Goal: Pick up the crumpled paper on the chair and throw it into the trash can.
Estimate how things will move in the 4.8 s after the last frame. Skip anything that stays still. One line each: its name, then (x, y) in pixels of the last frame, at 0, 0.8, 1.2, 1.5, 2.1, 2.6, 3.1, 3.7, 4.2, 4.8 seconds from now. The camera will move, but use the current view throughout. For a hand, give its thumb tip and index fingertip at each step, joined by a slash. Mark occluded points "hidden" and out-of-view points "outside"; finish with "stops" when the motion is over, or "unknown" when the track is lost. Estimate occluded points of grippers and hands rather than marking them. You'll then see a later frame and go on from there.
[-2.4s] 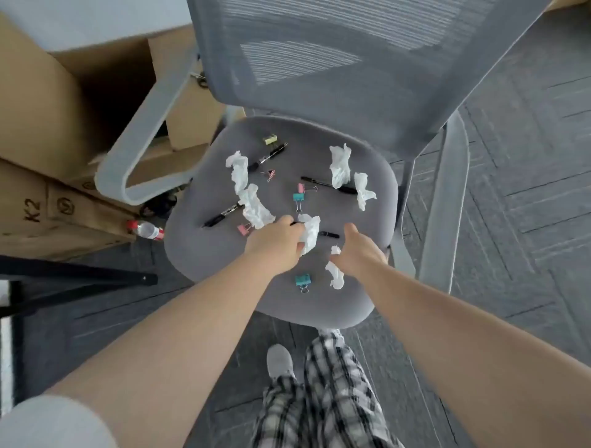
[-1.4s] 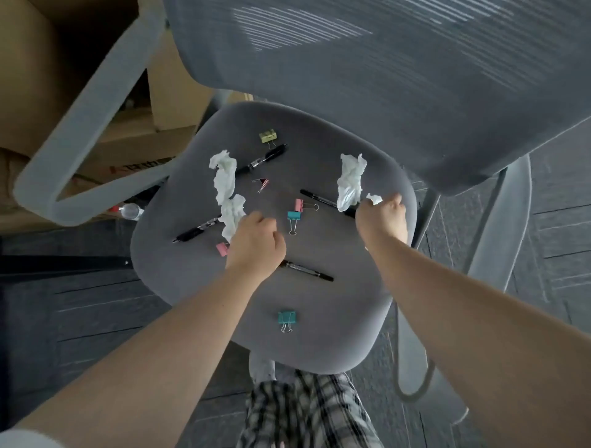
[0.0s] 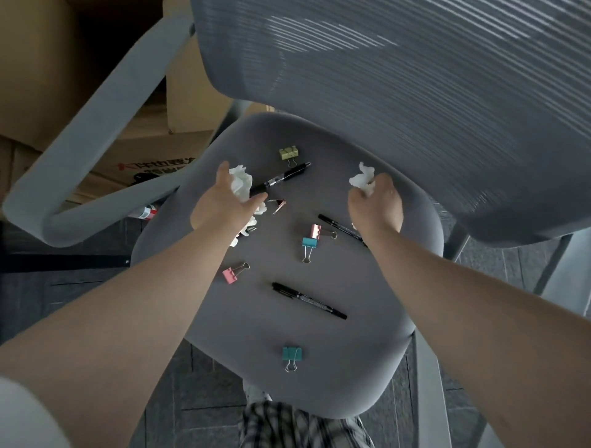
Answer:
crumpled white paper: (246, 199) (229, 239) (145, 311) outside outside outside outside outside outside outside
crumpled white paper: (363, 181) (307, 205) (213, 264) outside outside outside outside outside outside outside
left hand: (262, 191)/(225, 161) (206, 236)/(199, 233) (55, 375)/(47, 377) outside outside outside outside outside outside outside
right hand: (364, 192)/(365, 188) (317, 201)/(306, 201) (200, 295)/(187, 298) outside outside outside outside outside outside outside

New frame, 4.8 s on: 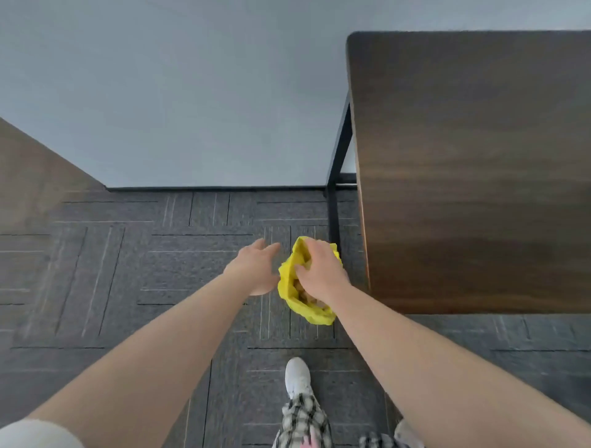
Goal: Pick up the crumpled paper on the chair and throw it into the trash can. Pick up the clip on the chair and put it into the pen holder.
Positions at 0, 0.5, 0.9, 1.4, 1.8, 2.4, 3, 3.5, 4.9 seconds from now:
left hand: (280, 275)/(279, 240) (513, 199)/(535, 88) outside outside outside outside outside outside outside
right hand: (297, 260)/(305, 237) outside outside outside outside outside outside outside outside

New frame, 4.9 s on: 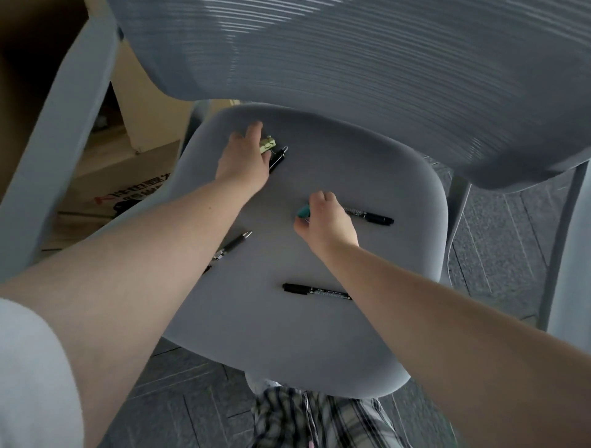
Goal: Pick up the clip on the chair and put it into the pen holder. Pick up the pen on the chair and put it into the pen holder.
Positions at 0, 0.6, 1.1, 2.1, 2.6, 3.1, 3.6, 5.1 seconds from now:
yellow and pink binder clips: (267, 144) (268, 147) (232, 175) outside hidden hidden outside hidden
teal and pink binder clips: (304, 212) (305, 221) (292, 224) hidden hidden hidden hidden hidden
left hand: (268, 149)/(257, 124) (263, 152)/(255, 138) (224, 177)/(215, 174) unknown
right hand: (302, 216)/(313, 208) (311, 226)/(315, 212) (298, 232)/(300, 221) unknown

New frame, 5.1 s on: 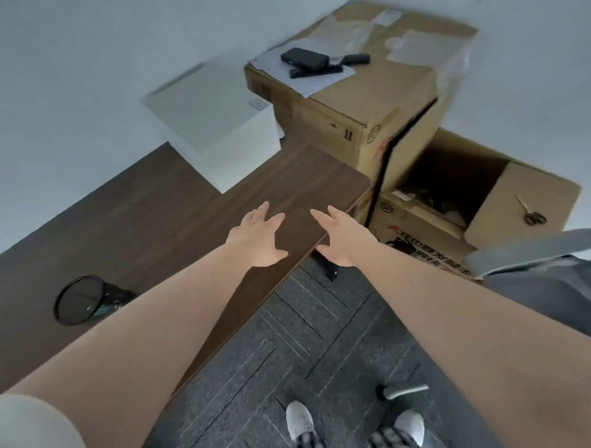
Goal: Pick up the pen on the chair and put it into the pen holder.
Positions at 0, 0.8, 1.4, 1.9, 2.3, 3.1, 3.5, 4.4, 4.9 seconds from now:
black click pens: (519, 338) (519, 338) (519, 338) (564, 351) outside (561, 337) (500, 289) (147, 218) outside
black marker pens: (548, 421) (548, 421) (548, 421) (584, 404) outside outside (550, 324) (230, 212) (78, 251)
left hand: (286, 250)/(283, 210) (568, 348)/outside (503, 345)/(520, 334) (548, 349)/(549, 343) (574, 348)/(589, 331) (549, 338)/(552, 335) (492, 295)/(495, 293) (147, 230)/(157, 221) (8, 275)/(3, 268)
right hand: (318, 242)/(314, 204) outside (567, 433)/(562, 416) outside outside outside (568, 337)/(569, 341) (231, 221)/(223, 226) (72, 259)/(49, 264)

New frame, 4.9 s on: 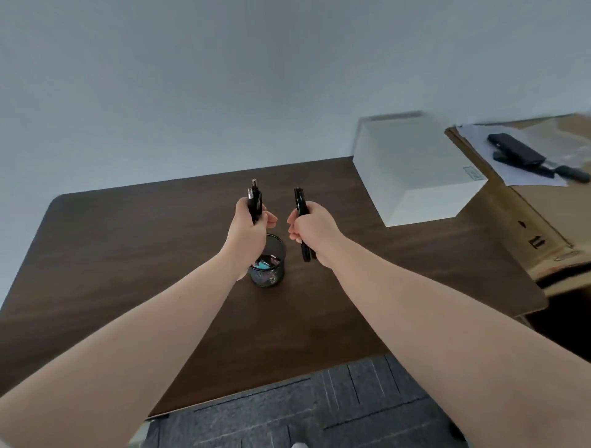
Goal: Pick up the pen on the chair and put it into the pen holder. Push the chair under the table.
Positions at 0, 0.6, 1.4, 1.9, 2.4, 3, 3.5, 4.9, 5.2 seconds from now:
black click pens: (255, 205) (253, 220) (257, 238) stops
black marker pens: (303, 222) (275, 219) (270, 238) stops
left hand: (261, 214)/(266, 209) (261, 224)/(260, 222) (271, 247)/(263, 215) (450, 356)/(446, 299) unknown
right hand: (303, 227)/(291, 223) (270, 233)/(263, 224) (296, 243)/(303, 212) (537, 399)/(557, 343) unknown

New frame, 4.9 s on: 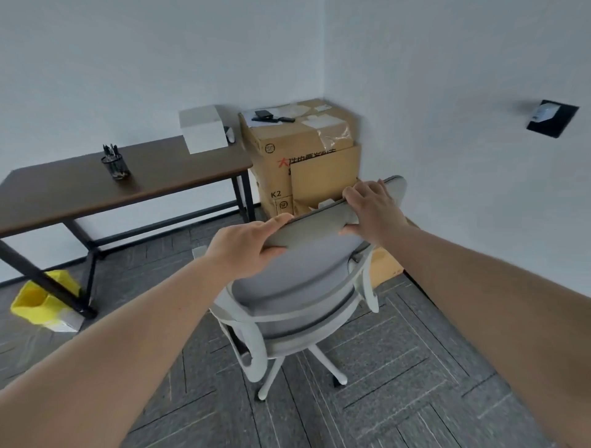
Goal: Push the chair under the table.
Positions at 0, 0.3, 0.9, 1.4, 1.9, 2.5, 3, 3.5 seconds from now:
gray mesh office chair: (300, 282) (272, 300) (145, 354) (58, 350) (34, 291) (17, 241) (13, 229) (21, 229)
left hand: (288, 242)/(291, 205) (241, 257)/(246, 222) (87, 307)/(95, 266) outside/(4, 264) outside outside outside outside
right hand: (340, 233)/(349, 198) (306, 251)/(315, 217) (175, 293)/(187, 254) (83, 294)/(99, 253) (52, 246)/(65, 210) (43, 211)/(51, 184) (43, 202)/(52, 176) (30, 186)/(30, 159)

